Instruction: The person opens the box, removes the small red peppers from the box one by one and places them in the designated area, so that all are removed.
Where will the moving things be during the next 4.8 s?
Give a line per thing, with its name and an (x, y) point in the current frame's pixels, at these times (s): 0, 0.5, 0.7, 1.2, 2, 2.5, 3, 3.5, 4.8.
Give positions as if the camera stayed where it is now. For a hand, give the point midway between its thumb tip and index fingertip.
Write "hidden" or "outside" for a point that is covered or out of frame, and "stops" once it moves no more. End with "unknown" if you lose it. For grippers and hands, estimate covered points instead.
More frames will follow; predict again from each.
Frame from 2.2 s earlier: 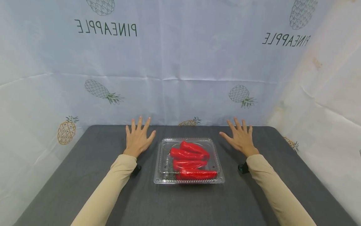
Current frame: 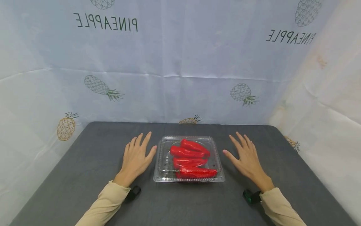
left hand: (152, 141) (154, 147) (154, 149) (155, 156) (155, 174) (155, 178) (154, 180) stops
right hand: (228, 145) (225, 154) (225, 158) (222, 165) (220, 168) stops

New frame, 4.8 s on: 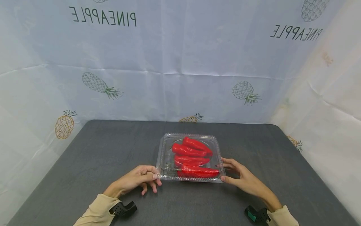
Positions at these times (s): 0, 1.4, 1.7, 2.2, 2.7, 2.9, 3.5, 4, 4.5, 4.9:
left hand: (157, 181) (157, 180) (157, 180) (156, 173) (159, 173) stops
right hand: (221, 170) (222, 170) (221, 170) (221, 169) (224, 177) (225, 180) stops

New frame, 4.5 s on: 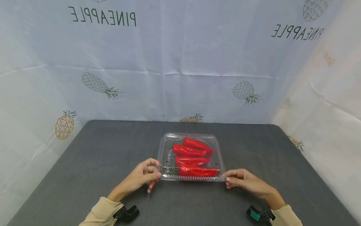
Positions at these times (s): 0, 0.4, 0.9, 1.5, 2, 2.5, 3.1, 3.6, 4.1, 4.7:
left hand: (159, 174) (159, 175) (160, 174) (160, 174) (160, 174) (160, 174) (160, 173) (159, 173) (157, 168) (162, 160)
right hand: (226, 181) (225, 182) (223, 182) (223, 182) (222, 182) (223, 182) (223, 182) (225, 167) (223, 167) (225, 160)

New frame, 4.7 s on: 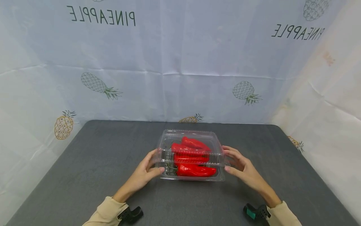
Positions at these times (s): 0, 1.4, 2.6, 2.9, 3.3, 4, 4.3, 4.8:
left hand: (161, 160) (164, 171) (164, 175) stops
right hand: (225, 161) (223, 137) (218, 133) (218, 134) (216, 139) (208, 152) (204, 158) (199, 170)

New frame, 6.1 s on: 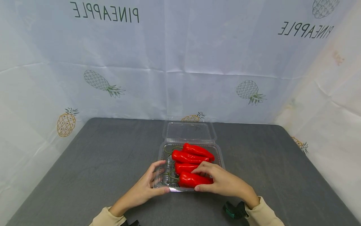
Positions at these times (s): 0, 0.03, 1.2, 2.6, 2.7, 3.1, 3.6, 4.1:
small red pepper: (197, 180) (197, 180) (199, 180) (212, 162) (214, 161) (217, 154) (223, 148) (227, 143)
right hand: (193, 185) (193, 185) (194, 183) (209, 160) (210, 159) (217, 152) (224, 144) (229, 138)

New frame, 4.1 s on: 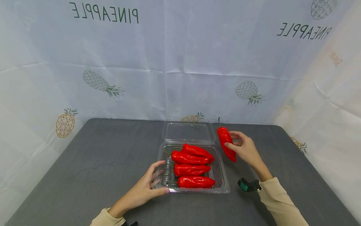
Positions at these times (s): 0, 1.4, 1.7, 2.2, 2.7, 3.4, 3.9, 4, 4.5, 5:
small red pepper: (227, 143) (226, 136) (227, 136) (226, 135) stops
right hand: (229, 139) (229, 133) (230, 133) (229, 133) (230, 132) (233, 131) (222, 135) (219, 137) (207, 143) (201, 150)

